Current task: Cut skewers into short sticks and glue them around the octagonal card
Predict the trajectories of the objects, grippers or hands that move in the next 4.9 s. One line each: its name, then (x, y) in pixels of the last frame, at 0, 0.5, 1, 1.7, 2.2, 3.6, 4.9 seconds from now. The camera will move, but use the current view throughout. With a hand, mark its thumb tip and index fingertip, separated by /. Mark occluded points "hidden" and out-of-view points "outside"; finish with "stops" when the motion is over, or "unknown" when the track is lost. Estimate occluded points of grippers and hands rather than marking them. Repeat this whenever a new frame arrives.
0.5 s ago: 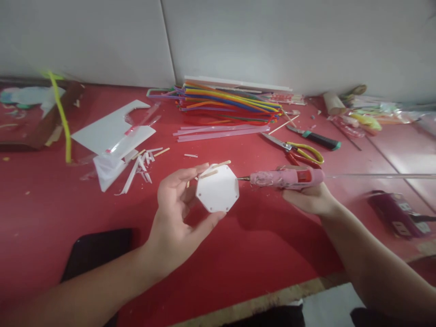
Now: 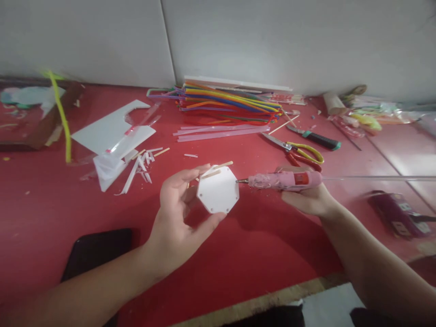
white octagonal card: (218, 190) (218, 190) (218, 192) (220, 194) (213, 186) (229, 218) (234, 225)
pink hot glue gun: (283, 181) (283, 181) (280, 181) (280, 177) (285, 179) (275, 160) (275, 160)
left hand: (221, 215)/(200, 178) (221, 215)/(202, 177) (222, 216)/(203, 177) (223, 219)/(205, 177) (218, 208)/(196, 173) (221, 234)/(217, 191) (231, 245)/(225, 203)
right hand: (278, 194)/(285, 194) (281, 194)/(292, 195) (279, 194)/(286, 195) (280, 190)/(281, 191) (279, 191)/(278, 189) (231, 243)/(236, 206) (238, 165)/(241, 161)

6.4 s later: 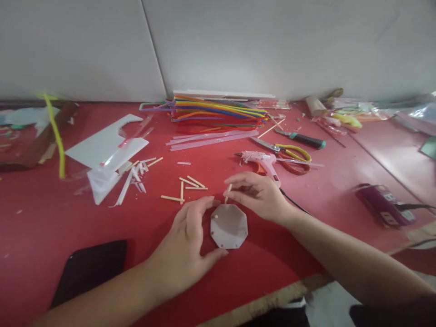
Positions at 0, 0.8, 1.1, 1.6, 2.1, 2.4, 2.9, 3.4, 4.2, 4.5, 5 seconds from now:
short wooden stick: (228, 193) (224, 201) (223, 202) (223, 202) (223, 203) (223, 202) (224, 202) (223, 203) (223, 209) stops
left hand: (222, 245)/(215, 201) (221, 243)/(215, 201) (222, 244)/(216, 201) (222, 243)/(216, 201) (222, 242)/(217, 201) (221, 243)/(216, 200) (222, 242)/(217, 200) (223, 243)/(216, 199) (218, 251)/(213, 206) stops
right hand: (229, 194)/(225, 184) (230, 200)/(222, 198) (230, 201)/(222, 199) (229, 202)/(221, 201) (228, 203)/(221, 202) (228, 203)/(221, 204) (226, 204)/(221, 200) (225, 204)/(224, 207) (170, 211)/(156, 200) (184, 193)/(173, 196) (205, 189)/(204, 186)

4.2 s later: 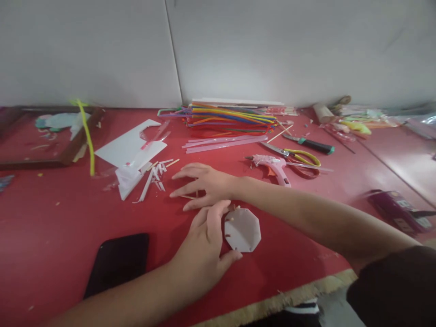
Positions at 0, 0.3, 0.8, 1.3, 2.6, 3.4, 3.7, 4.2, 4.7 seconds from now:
white octagonal card: (243, 231) (242, 231) (243, 230) (242, 230) (238, 222) stops
short wooden stick: hidden hidden hidden (234, 179) (244, 198) stops
left hand: (232, 248)/(229, 204) (231, 250)/(231, 207) (233, 248)/(229, 204) (231, 248)/(231, 207) (228, 240)/(224, 197) stops
right hand: (187, 207)/(174, 197) (200, 191)/(190, 194) (219, 188)/(218, 186) (233, 178)/(232, 179) (247, 200)/(243, 198) (246, 203)/(243, 204) (246, 203)/(243, 205) (246, 204)/(244, 206) (243, 206)/(240, 199)

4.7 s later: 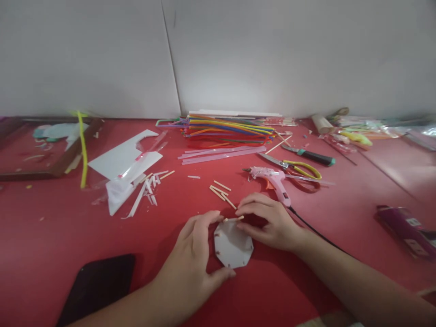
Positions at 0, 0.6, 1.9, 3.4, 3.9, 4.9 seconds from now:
short wooden stick: (226, 221) (226, 221) (225, 210) (222, 217) stops
short wooden stick: (240, 219) (240, 219) (240, 210) (236, 216) stops
left hand: (226, 264)/(218, 215) (230, 265)/(226, 221) (225, 257)/(214, 208) (225, 260)/(215, 210) (223, 260)/(216, 211) (229, 261)/(220, 216)
right hand: (240, 224)/(236, 217) (239, 222)/(236, 223) (242, 215)/(244, 215) stops

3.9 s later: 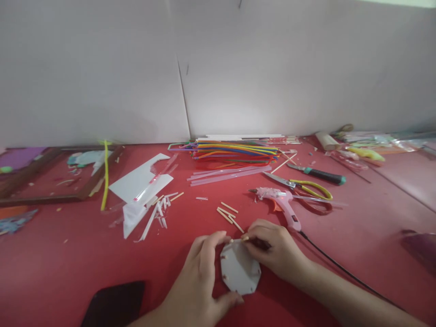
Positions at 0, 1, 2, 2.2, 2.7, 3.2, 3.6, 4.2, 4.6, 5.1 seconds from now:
white octagonal card: (240, 268) (240, 268) (242, 267) (241, 268) (239, 263) (240, 266) (234, 249) (220, 236) stops
pink hot glue gun: (280, 199) (280, 199) (280, 199) (280, 199) (280, 199) (279, 198) (286, 188) (281, 224) (281, 220) (280, 217)
short wooden stick: (231, 242) (231, 242) hidden hidden hidden hidden hidden (209, 226) (212, 230) (215, 231)
short wooden stick: (245, 240) (245, 240) (246, 240) (245, 240) hidden hidden hidden (225, 214) (226, 216) (228, 217)
left hand: (233, 292)/(224, 235) (240, 293)/(229, 240) (242, 295)/(237, 242) (245, 293)/(238, 243) (234, 287)/(226, 234) (234, 290)/(224, 232) (231, 271)/(211, 226) (222, 255)/(204, 220) (222, 257)/(206, 223) (222, 258)/(206, 225)
right hand: (248, 241)/(243, 245) (250, 243)/(247, 247) (255, 245)/(247, 244) (253, 245)/(244, 243) (258, 273)/(240, 269) (284, 215)/(297, 218) (286, 211)/(291, 208) (282, 242)/(280, 245) (283, 241)/(272, 236) (286, 242)/(275, 238)

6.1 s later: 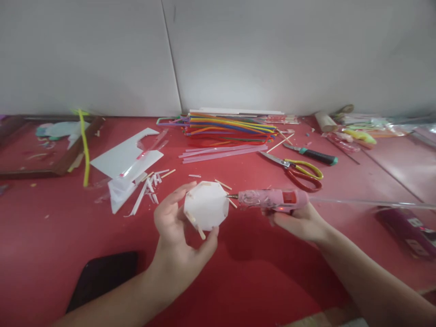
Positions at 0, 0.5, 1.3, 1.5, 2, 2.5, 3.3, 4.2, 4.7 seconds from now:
white octagonal card: (206, 205) (206, 206) (206, 205) (205, 205) (205, 205) (208, 207) (233, 247) (232, 247) (235, 244)
pink hot glue gun: (271, 199) (270, 202) (270, 202) (270, 203) (269, 202) (269, 201) (265, 173) (271, 171) (271, 171)
short wooden stick: (190, 195) (192, 197) (194, 197) (193, 196) (195, 197) (204, 203) hidden hidden hidden
short wooden stick: (204, 183) (207, 184) (208, 184) (207, 183) (209, 184) (216, 189) hidden hidden hidden
short wooden stick: (223, 184) (223, 184) (223, 184) (223, 184) (223, 184) (223, 184) (223, 184) (231, 181) (231, 203)
left hand: (214, 224)/(191, 193) (212, 225)/(189, 192) (212, 224)/(193, 192) (212, 223)/(195, 191) (211, 224)/(195, 196) (209, 227)/(202, 203) (230, 272)/(227, 217) (222, 265)/(228, 223) (228, 259)/(226, 220)
right hand: (274, 217)/(269, 217) (275, 218)/(277, 219) (275, 218)/(283, 218) (276, 218)/(278, 219) (276, 218)/(276, 218) (275, 218)/(276, 218) (268, 181)/(278, 192) (237, 188)/(230, 187) (232, 205)/(232, 205)

